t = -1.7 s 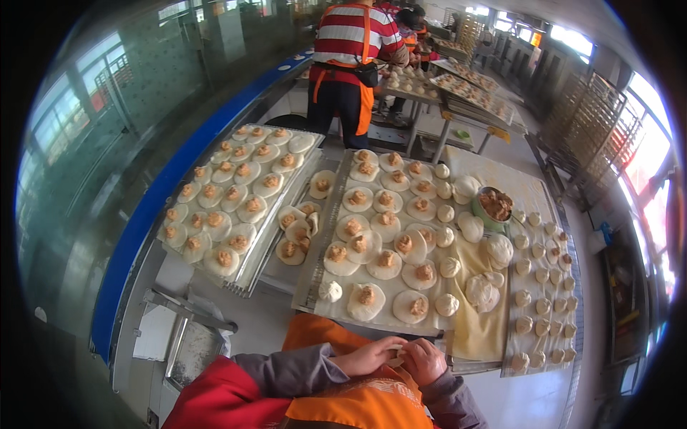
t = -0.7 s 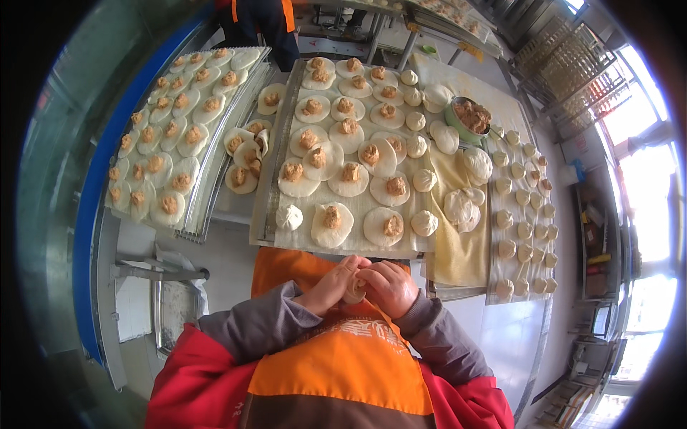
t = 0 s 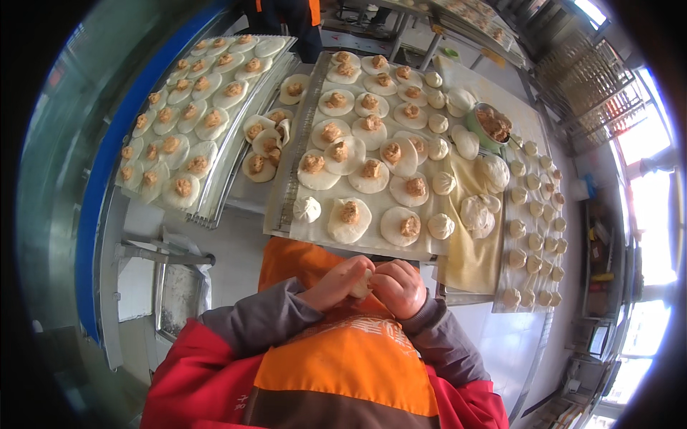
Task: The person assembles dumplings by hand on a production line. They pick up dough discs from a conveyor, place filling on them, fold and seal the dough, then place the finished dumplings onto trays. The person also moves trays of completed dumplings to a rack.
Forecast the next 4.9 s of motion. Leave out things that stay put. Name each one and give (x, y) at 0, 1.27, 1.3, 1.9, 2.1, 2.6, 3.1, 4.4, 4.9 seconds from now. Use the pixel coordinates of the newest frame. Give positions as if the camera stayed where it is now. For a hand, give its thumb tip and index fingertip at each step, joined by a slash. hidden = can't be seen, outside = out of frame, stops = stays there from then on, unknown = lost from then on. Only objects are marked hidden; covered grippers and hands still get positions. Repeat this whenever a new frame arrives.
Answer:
pleated white dumpling: (363, 283) (361, 281) (361, 281) (391, 258) (390, 257) (365, 219) (360, 216) stops
filled dough disc / dumpling: (349, 219) (349, 219) (349, 219) (352, 223) (349, 222) (323, 238) (338, 260) (349, 275) (342, 286)
left hand: (363, 263)/(376, 275) (355, 260)/(366, 270) (354, 260)/(366, 270) (355, 226)/(355, 203) (347, 230)/(348, 202) (325, 236)/(330, 221) (342, 262)/(341, 243) (349, 280)/(356, 263) (342, 280)/(353, 271)
right hand: (372, 285)/(375, 279) (367, 288)/(370, 277) (366, 288)/(370, 276) (383, 276)/(391, 240) (384, 273)/(390, 241) (360, 233)/(365, 202) (350, 258)/(350, 248) (355, 279)/(355, 268) (348, 286)/(347, 275)

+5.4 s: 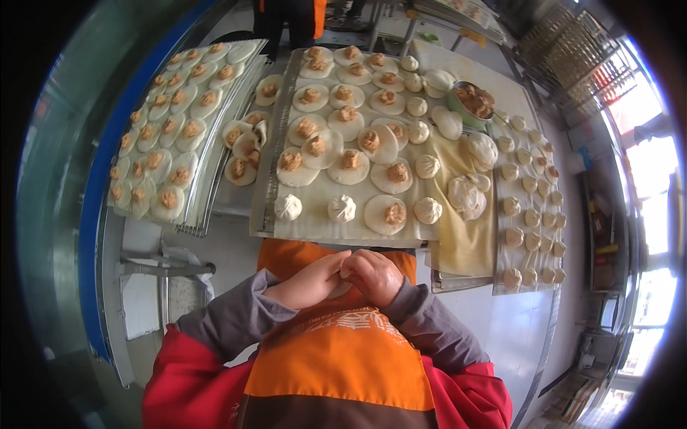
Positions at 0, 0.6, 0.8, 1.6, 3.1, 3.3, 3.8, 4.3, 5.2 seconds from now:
pleated white dumpling: (341, 208) (341, 208) (341, 208) (341, 208) (341, 208) (341, 208) (341, 208) (341, 208) (317, 213)
filled dough disc / dumpling: (341, 285) (345, 277) (344, 269) (343, 272) (331, 277) (335, 276) (327, 263) (335, 194) (532, 184)
left hand: (343, 276)/(355, 259) (345, 269)/(352, 257) (335, 252)/(351, 254) (331, 245)/(351, 261) (321, 246)/(342, 280) (316, 247)/(342, 274) (292, 232)/(335, 244) (303, 227)/(307, 201) (298, 239)/(297, 208)
right hand: (347, 277)/(347, 268) (350, 269)/(350, 259) (352, 268)/(350, 256) (348, 270)/(345, 262) (342, 289)/(336, 274) (340, 283)/(334, 272) (322, 281)/(306, 244) (327, 193)/(325, 164) (539, 187)/(542, 175)

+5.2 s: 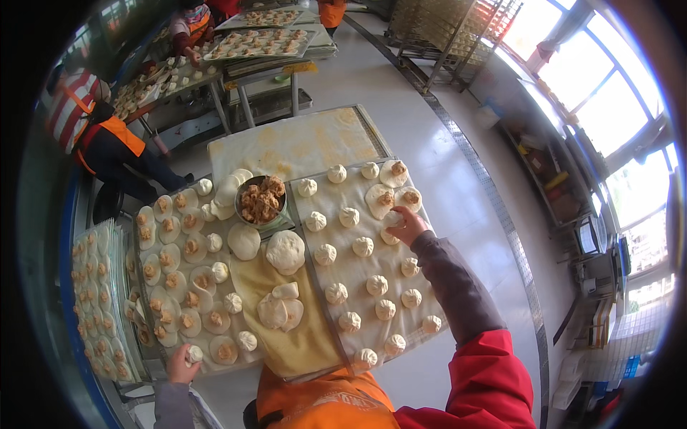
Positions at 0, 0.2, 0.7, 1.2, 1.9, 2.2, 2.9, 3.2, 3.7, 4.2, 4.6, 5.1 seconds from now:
pleated white dumpling: (194, 354) (178, 361) (262, 364) (309, 366) (306, 380) (294, 388) (330, 330) (386, 211) (382, 200) stops
filled dough disc / dumpling: (393, 220) (375, 214) stops
pleated white dumpling: hidden (187, 382) (274, 389) (322, 387) (328, 394) (318, 399) (343, 354) (381, 243) (376, 225) (371, 208) stops
dough disc with filling: (380, 199) (380, 199) (380, 199) (381, 207) (325, 237) (195, 361) hidden hidden hidden hidden hidden (197, 359)
dough disc with filling: (395, 173) (395, 173) (395, 173) (395, 173) hidden hidden (392, 179) (385, 184) (391, 189) (397, 157) (406, 148) (379, 158)
dough disc with filling: (408, 199) (408, 199) (408, 199) (408, 199) (408, 199) (408, 199) (408, 199) (408, 199) (408, 199) (401, 186) (395, 201) (383, 229)
left hand: (200, 367)/(189, 348) (186, 369)/(174, 356) (267, 375)/(251, 365) (316, 376)/(301, 365) (317, 384)/(303, 372) (305, 393)/(295, 380) (344, 340)/(322, 324) (393, 222)/(377, 211) (384, 215)/(371, 193) (409, 207)/(403, 196) (411, 213)/(409, 208) (394, 228)/(376, 209)
right hand: (388, 233)/(392, 213) (374, 229)/(374, 207) (384, 209)/(369, 189) (391, 215)/(376, 200) (339, 230)/(313, 222) (186, 371)/(183, 359) (398, 180)/(388, 166) (392, 185)/(376, 173) (391, 187)/(389, 175) (396, 150)/(395, 147) (404, 141)/(404, 139) (380, 157)/(375, 149)

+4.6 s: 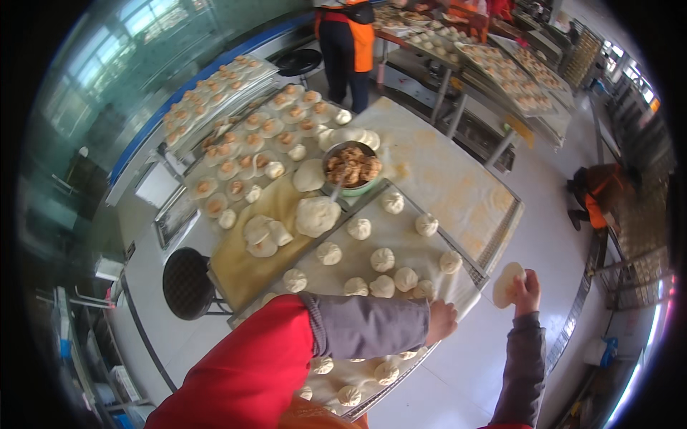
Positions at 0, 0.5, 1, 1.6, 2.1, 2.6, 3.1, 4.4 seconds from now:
pleated white dumpling: (424, 290) (424, 290) (424, 290) (424, 290) (445, 292) (469, 280) stops
filled dough disc / dumpling: (382, 286) (382, 286) (382, 286) (382, 286) (382, 286) (382, 286) (382, 286) (434, 308)
pleated white dumpling: (406, 279) (406, 279) (406, 279) (406, 279) (409, 280) (412, 281) (414, 274) (419, 272)
dough disc with filling: (509, 284) (468, 255) (241, 199) (231, 182) (231, 182) hidden hidden hidden
dough disc with filling: (429, 302) (368, 294) (202, 177) (197, 173) (197, 173) hidden hidden hidden
left hand: (435, 331)/(440, 325) (376, 308)/(391, 277) (205, 171)/(209, 166) (197, 230)/(201, 216) (407, 292)/(425, 282) (408, 291)/(422, 278) (410, 287)/(427, 273) (408, 282)/(428, 271)
right hand: (514, 277)/(517, 275) (469, 254)/(474, 243) (236, 193)/(241, 187) (324, 237)/(321, 222) (436, 303)/(447, 284) (481, 276)/(488, 263) (481, 280)/(484, 278) (422, 315)/(442, 294)

